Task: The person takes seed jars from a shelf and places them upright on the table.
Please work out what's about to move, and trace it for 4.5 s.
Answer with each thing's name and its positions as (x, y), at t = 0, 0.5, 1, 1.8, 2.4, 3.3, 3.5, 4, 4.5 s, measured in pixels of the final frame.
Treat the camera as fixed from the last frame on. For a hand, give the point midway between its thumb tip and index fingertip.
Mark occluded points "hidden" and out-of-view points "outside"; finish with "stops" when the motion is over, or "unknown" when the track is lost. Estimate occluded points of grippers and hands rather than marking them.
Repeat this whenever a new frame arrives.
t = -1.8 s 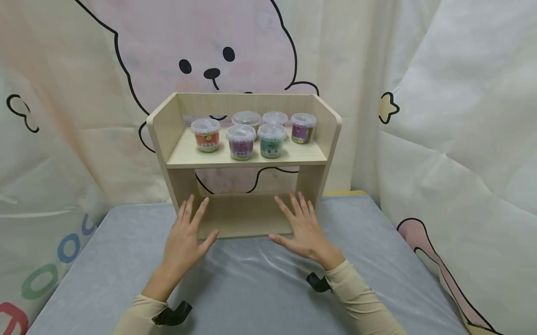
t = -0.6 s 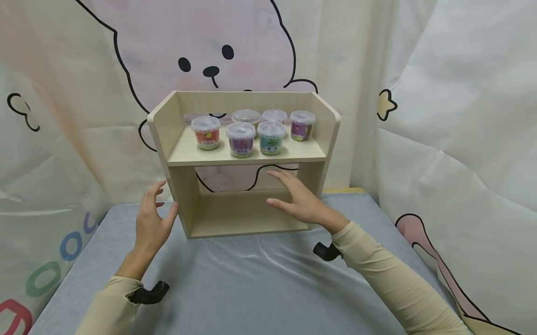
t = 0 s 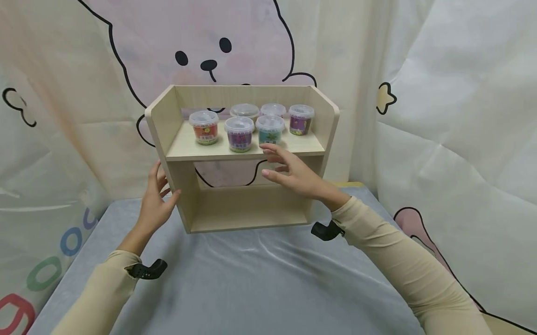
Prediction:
purple-label seed jar: (239, 134) (239, 134) (239, 134) (236, 136) (224, 146) (212, 182) (211, 191) (209, 210) (199, 220)
right hand: (265, 158) (258, 139) (250, 129) (241, 125) (230, 137) (217, 177) (216, 187) (212, 208) (201, 220)

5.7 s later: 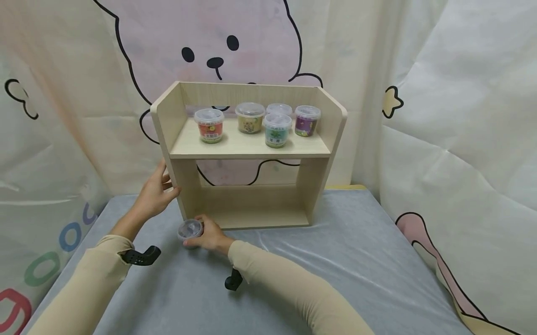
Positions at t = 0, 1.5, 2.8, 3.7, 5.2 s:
green-label seed jar: (277, 130) (277, 130) (277, 130) (277, 131) (266, 142)
right hand: (192, 232) (232, 200) (292, 145) (286, 119) (272, 134)

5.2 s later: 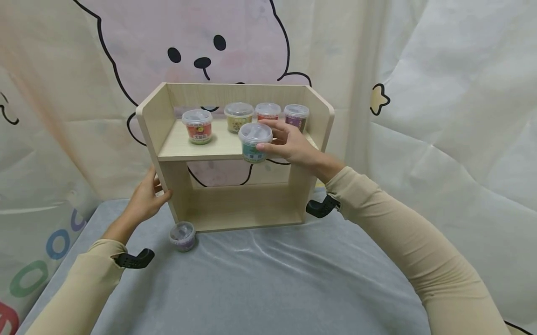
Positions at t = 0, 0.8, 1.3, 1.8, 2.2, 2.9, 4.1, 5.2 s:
green-label seed jar: (255, 142) (232, 175) (224, 192) (220, 207) (212, 221) (209, 232) stops
right hand: (261, 134) (238, 169) (230, 188) (226, 204) (217, 220) (212, 230) (220, 220) (221, 181)

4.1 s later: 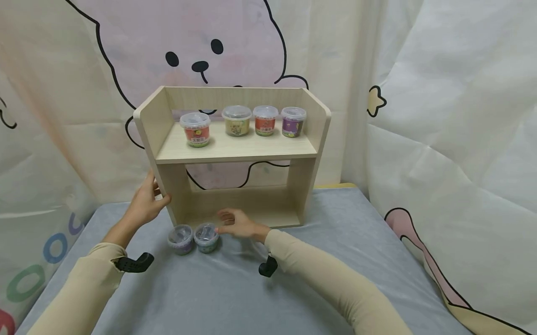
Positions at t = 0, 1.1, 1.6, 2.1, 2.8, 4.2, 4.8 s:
red-label seed jar: (196, 129) (196, 129) (196, 129) (196, 129) (195, 129) (198, 135) (212, 136)
right hand: (219, 222) (219, 183) (214, 151) (213, 130) (204, 118) (201, 127) (218, 127)

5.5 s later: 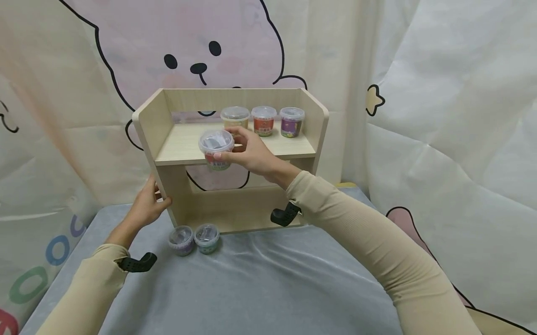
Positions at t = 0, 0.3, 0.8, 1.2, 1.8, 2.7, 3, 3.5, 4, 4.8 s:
red-label seed jar: (216, 149) (217, 158) (218, 173) (221, 181) (226, 193) (233, 215) (233, 224) (232, 235) stops
right hand: (222, 142) (222, 151) (223, 169) (228, 177) (231, 191) (238, 214) (238, 224) (236, 233) (236, 233) (244, 203)

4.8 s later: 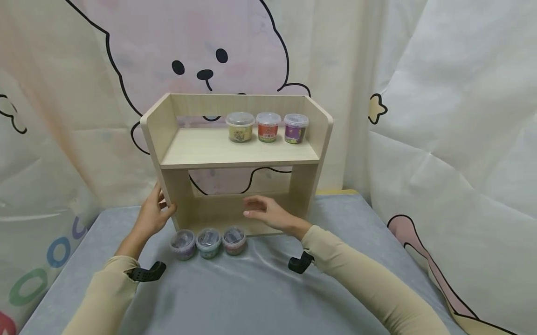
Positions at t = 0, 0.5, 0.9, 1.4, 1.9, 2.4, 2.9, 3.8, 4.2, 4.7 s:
yellow-label seed jar: (240, 128) (240, 128) (240, 128) (240, 128) (240, 127) (238, 127) (232, 128) (227, 135) (241, 140) (252, 155)
right hand: (247, 207) (254, 176) (256, 142) (249, 126) (246, 120) (247, 116) (239, 120) (232, 124) (246, 131) (259, 147)

